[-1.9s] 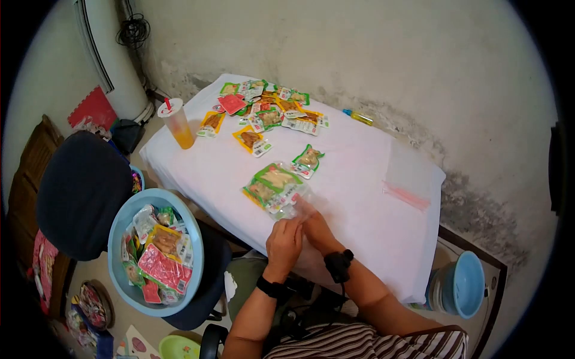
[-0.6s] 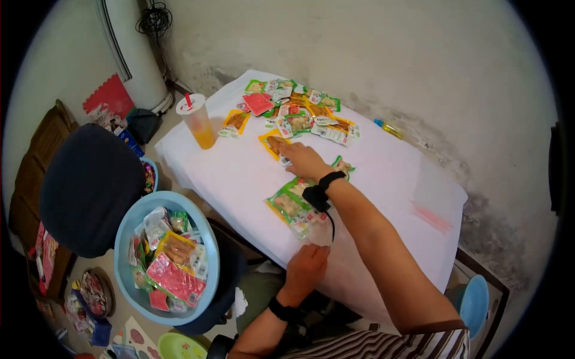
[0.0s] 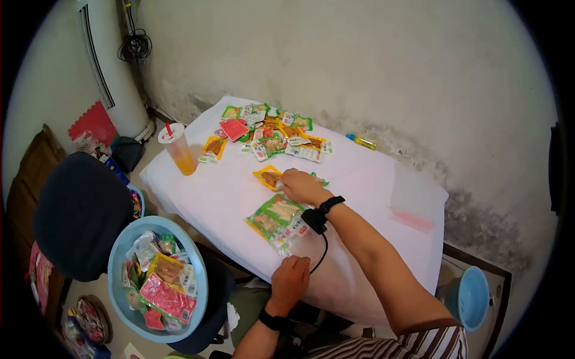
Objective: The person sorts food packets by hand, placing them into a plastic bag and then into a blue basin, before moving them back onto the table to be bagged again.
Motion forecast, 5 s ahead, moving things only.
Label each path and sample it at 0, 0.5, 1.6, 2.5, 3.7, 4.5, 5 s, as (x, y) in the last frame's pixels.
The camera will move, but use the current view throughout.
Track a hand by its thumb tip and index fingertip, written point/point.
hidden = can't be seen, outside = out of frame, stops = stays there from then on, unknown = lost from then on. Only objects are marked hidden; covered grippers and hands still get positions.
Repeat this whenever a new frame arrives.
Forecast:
clear zip bag with red, green and yellow packets: (283, 227) (285, 228) (289, 234) (286, 231) (344, 261) (358, 279) (360, 283)
yellow snack packet: (271, 179) (279, 181) (339, 268) (283, 219) hidden hidden hidden
left hand: (307, 264)/(307, 259) (308, 262)/(309, 259) (309, 261)/(310, 258) (305, 263)/(304, 258) (299, 256)/(304, 251) (318, 254)/(316, 250) (317, 253)/(314, 251)
right hand: (285, 188)/(285, 187) (291, 190)/(286, 181) (351, 265)/(345, 256) (315, 246)/(317, 247) (377, 251)/(376, 249) (395, 236)/(389, 234) (397, 243)/(394, 244)

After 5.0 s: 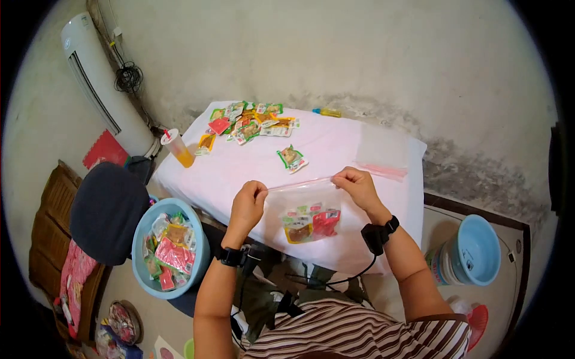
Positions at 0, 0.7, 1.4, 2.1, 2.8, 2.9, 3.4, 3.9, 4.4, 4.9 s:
clear zip bag with red, green and yellow packets: (306, 215) (313, 216) (324, 207) (323, 211) (301, 192) (284, 197) (205, 261) (156, 234) (170, 225) (167, 226)
left hand: (263, 190)/(262, 189) (313, 185)/(311, 184) (293, 232)/(295, 230) (320, 242)/(324, 232) (289, 201)/(292, 190) (269, 201)/(277, 198) (193, 260)/(199, 254) (145, 235)/(145, 228) (163, 215)/(163, 212) (178, 231)/(172, 216)
right hand: (333, 178)/(333, 180) (329, 182)/(328, 181) (354, 227)/(354, 227) (347, 215)/(349, 218) (340, 194)/(347, 175) (313, 200)/(318, 179) (206, 232)/(196, 232) (167, 229)/(166, 222) (174, 232)/(177, 231) (217, 224)/(216, 223)

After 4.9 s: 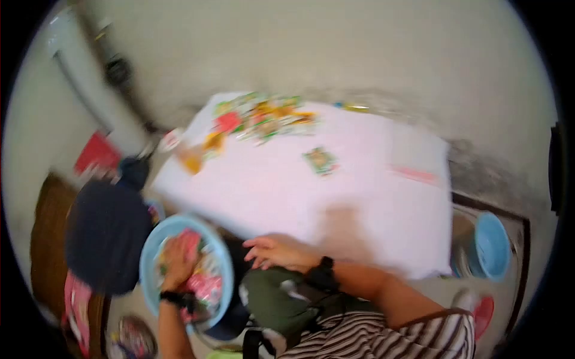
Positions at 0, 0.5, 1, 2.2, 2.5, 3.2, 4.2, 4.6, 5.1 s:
clear zip bag: hidden hidden (415, 156) (420, 150) (349, 156) (270, 212) (270, 196) (261, 193) (247, 186)
left hand: (198, 253)/(187, 235) (227, 237)/(230, 220) (309, 236)/(309, 227) (313, 235)/(314, 229) (359, 216)/(361, 195) (309, 214)/(300, 208) (281, 203)/(278, 204) (275, 212)/(273, 209) (259, 207)/(257, 203)
right hand: (254, 248)/(248, 244) (424, 173)/(422, 167) (422, 172)/(421, 172) (420, 155)/(423, 153) (364, 186)/(366, 187) (325, 212)/(324, 207) (306, 217)/(306, 215) (298, 225)/(292, 217) (254, 135)/(253, 114)

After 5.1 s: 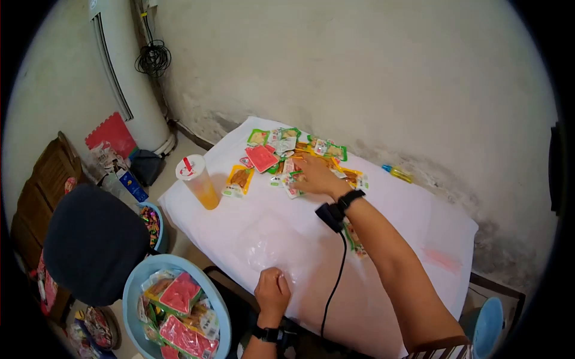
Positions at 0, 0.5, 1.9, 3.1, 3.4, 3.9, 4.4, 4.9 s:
clear zip bag: (271, 246) (241, 257) (246, 255) (248, 255) (253, 254) (276, 247) (328, 267) (325, 281)
yellow snack packet: (238, 180) (238, 180) (238, 180) (238, 180) (247, 195) (339, 182) stops
white and pink snack packet: (339, 188) (339, 188) (339, 188) (339, 188) (339, 188) (339, 188) (339, 188) (340, 249)
pile of assorted snack packets: (299, 162) (306, 162) (327, 185) (328, 221) (337, 203) (339, 218) (353, 214) (353, 214)
red snack packet: (261, 158) (261, 158) (283, 204) (299, 245) stops
left hand: (280, 273)/(279, 270) (272, 277)/(270, 273) (280, 281)/(279, 280) (284, 282)/(283, 279) (283, 276)/(283, 272) (309, 262)/(310, 260) (314, 289)/(314, 288) (303, 309)/(301, 309)
right hand: (292, 184)/(295, 158) (263, 149)/(272, 130) (266, 188)/(267, 173) (316, 190)/(319, 183) (244, 224)/(229, 208) (363, 187)/(359, 179) (446, 286)/(445, 271) (371, 266)/(363, 257)

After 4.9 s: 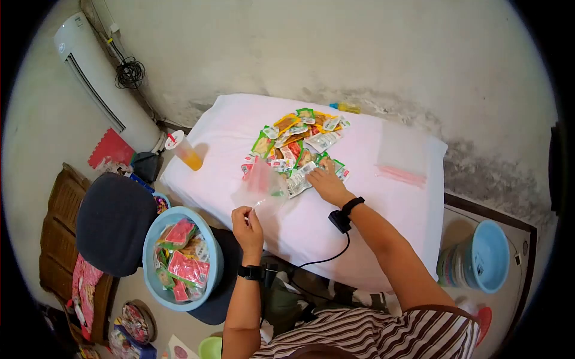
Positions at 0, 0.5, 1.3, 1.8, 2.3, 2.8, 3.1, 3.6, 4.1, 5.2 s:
clear zip bag: (261, 185) (287, 200) (312, 212) (308, 219) (311, 222) (320, 215) (322, 209) (332, 212) (334, 216) (349, 235)
green-edged snack packet: (335, 168) (335, 168) (335, 168) (335, 168) (335, 168) (335, 168) (335, 168) (335, 168) (334, 166) (387, 208)
white and pink snack packet: (301, 179) (346, 206) (339, 219) (334, 222) (331, 222) (334, 208) (336, 197) (348, 195) (348, 200) (348, 200)
left hand: (251, 209)/(250, 210) (277, 216)/(276, 213) (326, 245)/(327, 239) (319, 248)/(322, 239) (334, 249)/(337, 234) (332, 227)/(334, 206) (330, 219)/(335, 198) (343, 213)/(352, 199) (332, 264)/(336, 250) (323, 260)/(329, 253)
right hand: (316, 180)/(307, 174) (364, 200)/(359, 201) (351, 222)/(357, 213) (350, 225)/(350, 213) (346, 224)/(348, 231) (347, 235)/(347, 236) (348, 238)/(349, 239) (352, 247)/(355, 248) (351, 167)/(357, 160) (381, 221)/(376, 215)

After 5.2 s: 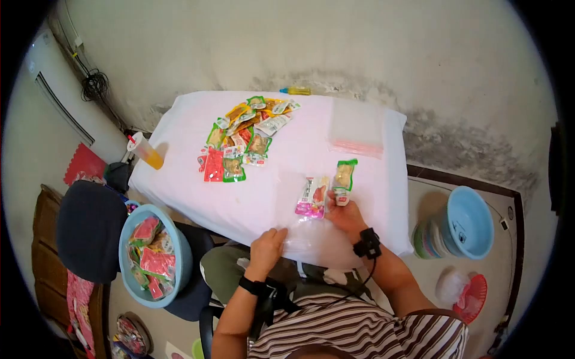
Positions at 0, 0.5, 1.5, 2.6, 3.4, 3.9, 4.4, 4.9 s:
clear zip bag: (303, 211) (297, 187) (295, 195) (289, 191) (284, 191) (281, 193) (288, 193) (288, 191)
green-edged snack packet: (343, 181) (339, 138) (294, 206) (275, 189) stops
yellow snack packet: (234, 114) (234, 114) (234, 114) (234, 114) (234, 114) (234, 113) (248, 109) (345, 187)
left hand: (281, 239)/(285, 231) (297, 223)/(296, 212) (302, 231)/(302, 224) (297, 231)/(297, 223) (299, 232)/(296, 232) stops
right hand: (337, 194)/(331, 189) (340, 151)/(336, 145) (312, 212)/(307, 201) (297, 206)/(291, 196) (247, 134)/(248, 131) (225, 128)/(222, 118) (269, 94)/(268, 96) (362, 180)/(361, 185)

